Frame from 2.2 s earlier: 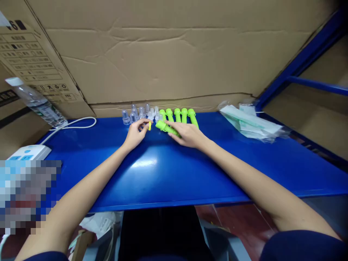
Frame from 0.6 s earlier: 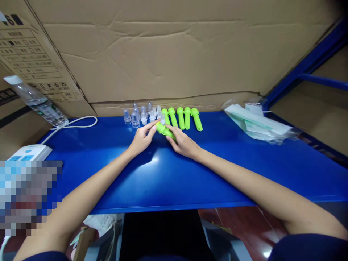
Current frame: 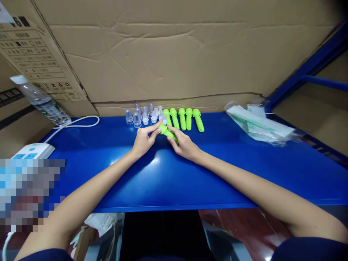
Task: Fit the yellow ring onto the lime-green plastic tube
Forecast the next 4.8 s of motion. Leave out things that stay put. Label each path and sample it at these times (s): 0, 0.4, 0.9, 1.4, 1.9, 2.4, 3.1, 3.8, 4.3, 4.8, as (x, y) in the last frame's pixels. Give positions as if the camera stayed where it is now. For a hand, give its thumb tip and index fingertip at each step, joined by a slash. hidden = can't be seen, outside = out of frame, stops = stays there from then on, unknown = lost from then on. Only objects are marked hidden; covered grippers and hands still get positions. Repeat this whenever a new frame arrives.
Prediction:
lime-green plastic tube: (169, 134) (171, 136) (171, 136) (171, 136) (171, 136) (171, 136) (173, 134) stops
yellow ring: (161, 126) (162, 127) (164, 128) (164, 126) (164, 127) hidden hidden (173, 120) (170, 123) (170, 124)
left hand: (161, 130)/(164, 121) (164, 132)/(168, 123) (165, 132)/(169, 120) (164, 131)/(166, 123) (162, 131)/(166, 125) (162, 133)/(168, 125) (167, 137)/(172, 126) (169, 139)/(172, 127) (169, 137)/(170, 123) (168, 137)/(170, 128)
right hand: (168, 139)/(165, 127) (167, 140)/(166, 122) (165, 141)/(164, 124) (165, 142)/(164, 124) (164, 142)/(165, 127) (163, 142)/(165, 126) (165, 138)/(167, 123) (170, 134)/(174, 118) (169, 135)/(173, 122) (168, 136)/(174, 125)

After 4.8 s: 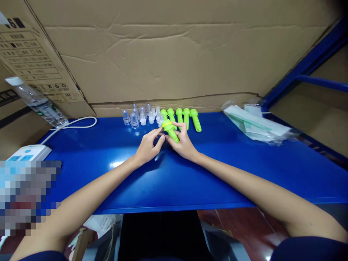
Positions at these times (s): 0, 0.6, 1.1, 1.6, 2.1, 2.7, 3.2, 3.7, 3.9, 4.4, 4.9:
lime-green plastic tube: (172, 133) (169, 135) (170, 136) (172, 133) (169, 138) stops
yellow ring: (167, 124) (163, 129) (164, 130) (167, 124) (164, 127) (164, 126) (164, 129) stops
left hand: (165, 137)/(167, 128) (167, 137)/(168, 125) (167, 137)/(168, 136) (165, 133)/(158, 123) (162, 130)/(159, 128) (161, 131)/(158, 127) (159, 128)/(159, 128) (160, 130)/(159, 129) (160, 130)/(160, 129) (159, 130)/(158, 130) (159, 131)/(157, 133)

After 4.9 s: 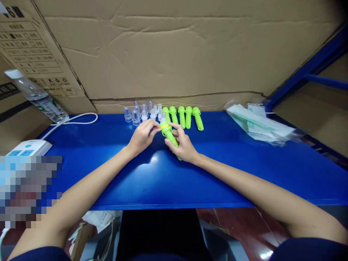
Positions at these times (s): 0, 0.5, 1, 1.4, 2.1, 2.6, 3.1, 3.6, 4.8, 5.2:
left hand: (161, 129)/(159, 130) (161, 128)/(160, 127) (164, 129)/(164, 128) (165, 131)/(167, 128) (165, 131)/(164, 125) (166, 132)/(164, 127) (166, 132)/(163, 127) (166, 133)/(164, 127) (163, 131)/(161, 125) (162, 131)/(160, 127)
right hand: (166, 140)/(167, 125) (165, 139)/(167, 122) (167, 140)/(168, 125) (168, 139)/(170, 124) (166, 137)/(173, 124) (166, 137)/(174, 125) (166, 137)/(173, 125) (165, 137)/(174, 124) (167, 132)/(166, 126) (164, 134)/(162, 130)

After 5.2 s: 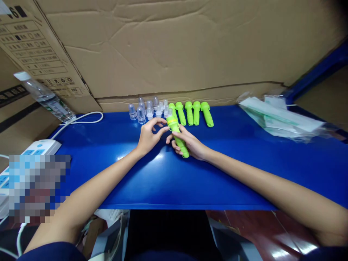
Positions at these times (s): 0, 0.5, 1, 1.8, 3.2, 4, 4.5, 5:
yellow ring: (172, 122) (172, 122) (172, 124) (175, 123) (175, 125) (177, 122) (177, 126) (179, 126)
left hand: (168, 128)/(166, 124) (169, 126)/(169, 123) (169, 126)/(169, 124) (173, 128)/(172, 124) (174, 129)/(171, 127) (173, 128)/(170, 123) (173, 129)/(172, 129) (173, 130)/(173, 131)
right hand: (171, 132)/(169, 127) (170, 133)/(165, 127) (169, 134)/(166, 128) (171, 135)/(177, 121) (171, 136)/(178, 124) (174, 132)/(180, 124) (172, 135)/(181, 127) (173, 136)/(183, 127)

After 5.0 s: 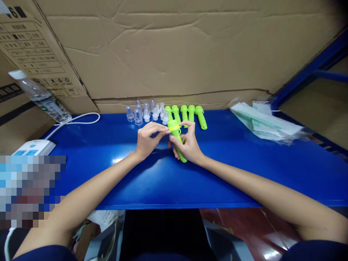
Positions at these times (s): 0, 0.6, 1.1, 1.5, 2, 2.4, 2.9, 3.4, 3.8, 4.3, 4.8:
right hand: (169, 137)/(178, 129) (167, 141)/(178, 131) (168, 139)/(178, 132) (168, 137)/(177, 130) (171, 131)/(169, 129) stops

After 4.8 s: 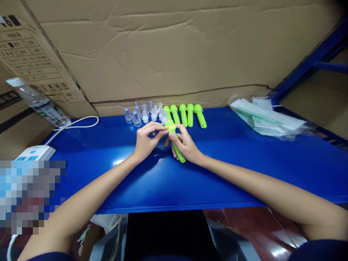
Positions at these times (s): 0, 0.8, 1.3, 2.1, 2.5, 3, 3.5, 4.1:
lime-green plastic tube: (176, 142) (174, 139) (176, 139) (176, 140) (175, 131) (174, 132) (168, 137) (167, 138)
yellow ring: (171, 128) (171, 126) (172, 128) (174, 127) (171, 127) (171, 128) (164, 133) hidden
left hand: (168, 131)/(169, 130) (168, 130)/(166, 128) (168, 131)/(167, 130) (171, 131)/(169, 129) (169, 131)/(163, 127) (168, 132)/(165, 122) (169, 133)/(168, 135) (170, 134)/(169, 141)
right hand: (169, 135)/(170, 129) (167, 135)/(167, 131) (167, 137)/(167, 132) (175, 131)/(170, 121) (167, 136)/(171, 120) (167, 137)/(174, 126) (165, 143)/(166, 130) (164, 144)/(163, 131)

